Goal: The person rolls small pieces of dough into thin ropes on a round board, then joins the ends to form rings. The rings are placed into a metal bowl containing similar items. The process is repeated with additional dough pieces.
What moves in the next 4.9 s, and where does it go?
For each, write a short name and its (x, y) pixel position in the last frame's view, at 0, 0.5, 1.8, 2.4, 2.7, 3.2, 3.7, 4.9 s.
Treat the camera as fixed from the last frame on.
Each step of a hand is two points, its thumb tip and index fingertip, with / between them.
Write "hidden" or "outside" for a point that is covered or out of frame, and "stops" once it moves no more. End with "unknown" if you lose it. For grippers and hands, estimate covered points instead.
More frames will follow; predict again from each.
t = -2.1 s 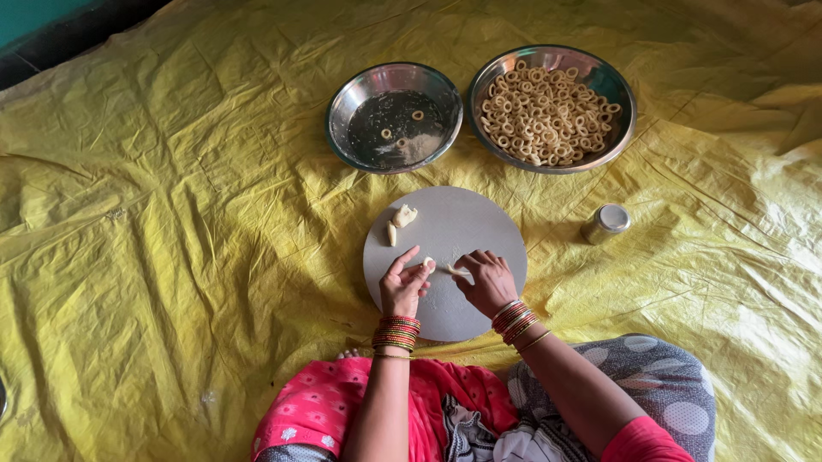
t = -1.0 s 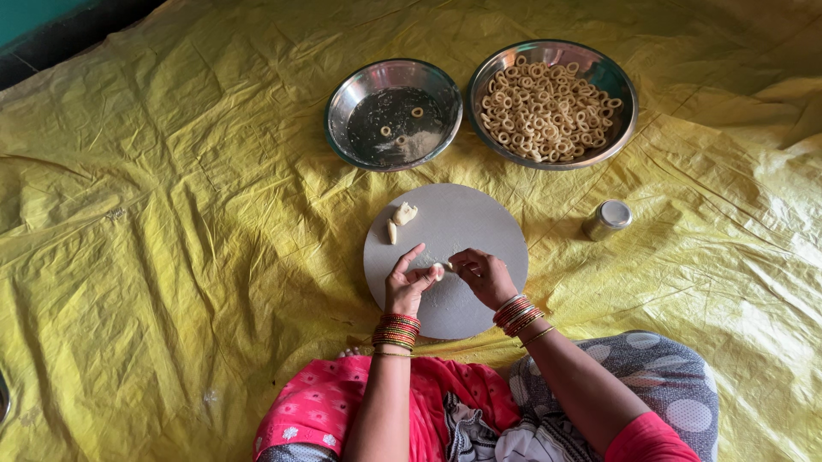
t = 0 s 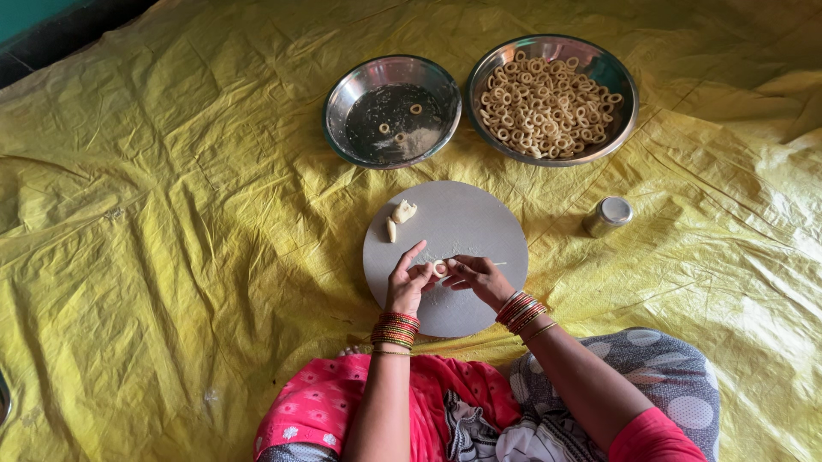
left hand: (432, 264)/(425, 243) (425, 267)/(418, 251) (445, 265)/(443, 263) (442, 250)/(442, 238) (451, 258)/(452, 242) (443, 267)/(457, 251) (427, 259)/(420, 235) (439, 258)/(437, 242)
right hand: (453, 261)/(442, 263) (456, 269)/(452, 272) (472, 256)/(469, 250) (458, 269)/(450, 269) (462, 266)/(455, 267) (462, 269)/(454, 272) (471, 257)/(463, 253) (468, 252)/(464, 240)

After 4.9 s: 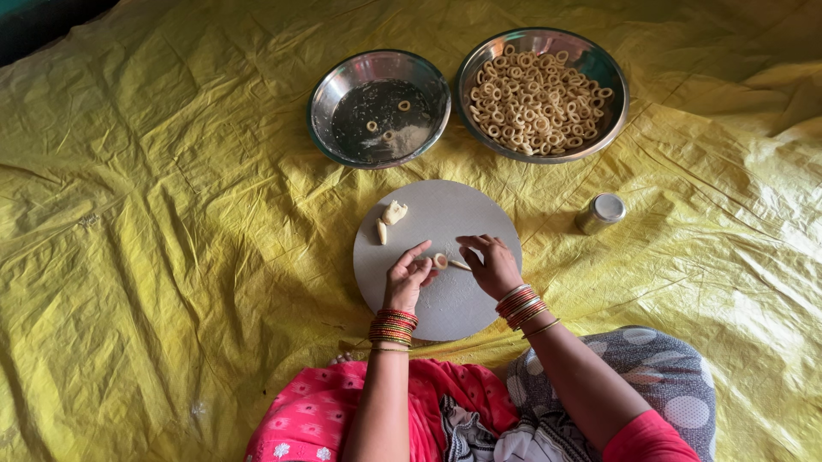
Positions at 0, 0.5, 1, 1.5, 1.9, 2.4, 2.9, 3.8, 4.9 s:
elongated dough piece (rope): (381, 231) (381, 231) (381, 231) (381, 231) (381, 231) (383, 235) (460, 265) (461, 273) hidden
left hand: (431, 261)/(429, 243) (429, 257)/(430, 246) (433, 260)/(428, 249) (436, 267)/(432, 239) (452, 269)/(455, 265) (389, 246)/(373, 217) (435, 277)/(455, 241) (401, 306)/(376, 261) (390, 288)/(377, 265)
right hand: (461, 253)/(457, 241) (451, 261)/(442, 261) (452, 265)/(446, 263) (518, 208)/(514, 198) (465, 252)/(463, 242) (469, 252)/(466, 245) (484, 241)/(480, 233) (449, 228)/(480, 188) (447, 226)/(481, 193)

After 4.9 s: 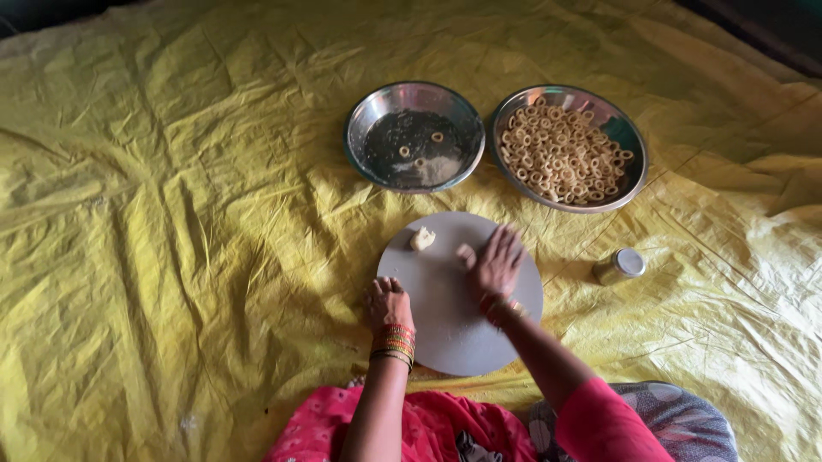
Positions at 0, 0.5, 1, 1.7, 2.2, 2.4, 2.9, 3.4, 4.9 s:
elongated dough piece (rope): hidden (481, 265) (482, 266) (463, 318) (475, 358) (476, 349) (480, 329) (483, 310) (482, 306)
left hand: (399, 305)/(388, 281) (410, 333)/(391, 281) (415, 331)/(397, 281) (419, 336)/(414, 313) (393, 287)/(378, 270) (387, 281)/(372, 267) (387, 280)/(372, 266) (387, 274)/(378, 264) (400, 275)/(389, 265)
right hand: (464, 253)/(502, 226) (474, 241)/(518, 216) (479, 239)/(521, 219) (476, 321)/(467, 311) (424, 359)/(430, 308) (454, 308)/(462, 263) (467, 285)/(465, 246) (465, 263)/(484, 226) (456, 349)/(486, 304)

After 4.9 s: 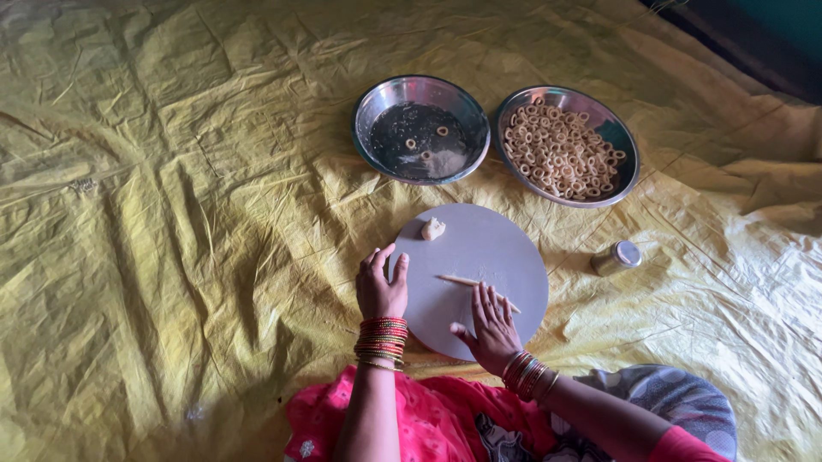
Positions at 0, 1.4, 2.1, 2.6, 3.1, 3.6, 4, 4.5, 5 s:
elongated dough piece (rope): (478, 287) (467, 308) (493, 291) (462, 306) (467, 304) (500, 250) (504, 253) (489, 280) (479, 284)
left hand: (405, 256)/(390, 247) (406, 258)/(393, 251) (410, 260)/(396, 252) (410, 259)/(396, 251) (411, 262)/(399, 256) (415, 263)/(401, 255) (417, 267)/(402, 256) stops
right hand: (452, 329)/(479, 287) (411, 321)/(445, 280) (439, 251)/(479, 228) (421, 341)/(458, 300) (432, 336)/(467, 295) (490, 260)/(525, 237) (487, 268)/(526, 245) (483, 314)/(519, 285) (474, 322)/(511, 292)

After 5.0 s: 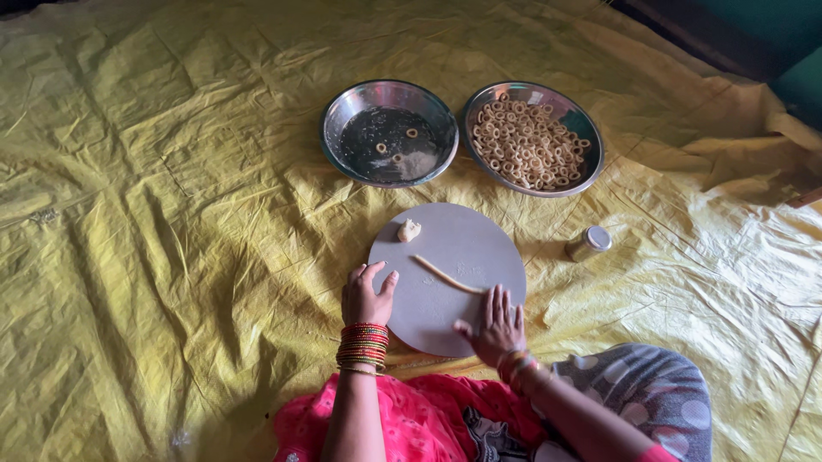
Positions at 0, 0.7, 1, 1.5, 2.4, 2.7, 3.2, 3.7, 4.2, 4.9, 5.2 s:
elongated dough piece (rope): (457, 282) (457, 298) (461, 302) (453, 279) (456, 295) (452, 303) (436, 308) (456, 293) (428, 306) (448, 348) (448, 291)
left hand: (395, 273)/(380, 264) (394, 276)/(381, 265) (395, 276)/(382, 266) (397, 276)/(383, 266) (396, 279)/(381, 268) (396, 278)/(381, 268) (398, 279)/(381, 268) (396, 276)/(380, 264) (373, 260)/(363, 251) (379, 263)/(363, 251) (378, 268)/(364, 253)
right hand: (455, 320)/(490, 287) (470, 344)/(501, 311) (473, 277)/(506, 252) (458, 259)/(488, 227) (447, 336)/(473, 293) (479, 242)/(512, 210) (454, 304)/(449, 263) (413, 319)/(440, 274) (403, 267)/(438, 231) (388, 336)/(396, 288) (428, 233)/(454, 204)

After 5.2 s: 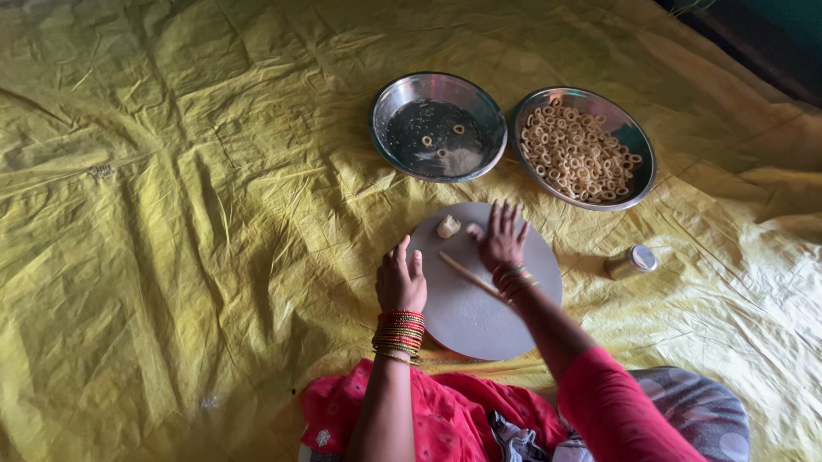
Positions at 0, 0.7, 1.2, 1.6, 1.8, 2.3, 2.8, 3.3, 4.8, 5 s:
elongated dough piece (rope): (483, 285) (489, 280) (470, 279) (475, 282) (477, 282) (473, 281) (477, 259) (480, 283) (478, 298) (482, 261)
right hand: (468, 225)/(497, 200) (467, 238)/(470, 224) (532, 300)/(532, 281) (494, 243)/(518, 209) (467, 275)/(493, 230) (470, 270)/(495, 229) (490, 229)/(518, 197) (508, 325)/(523, 281) (495, 291)/(513, 244) (526, 226)/(556, 192)

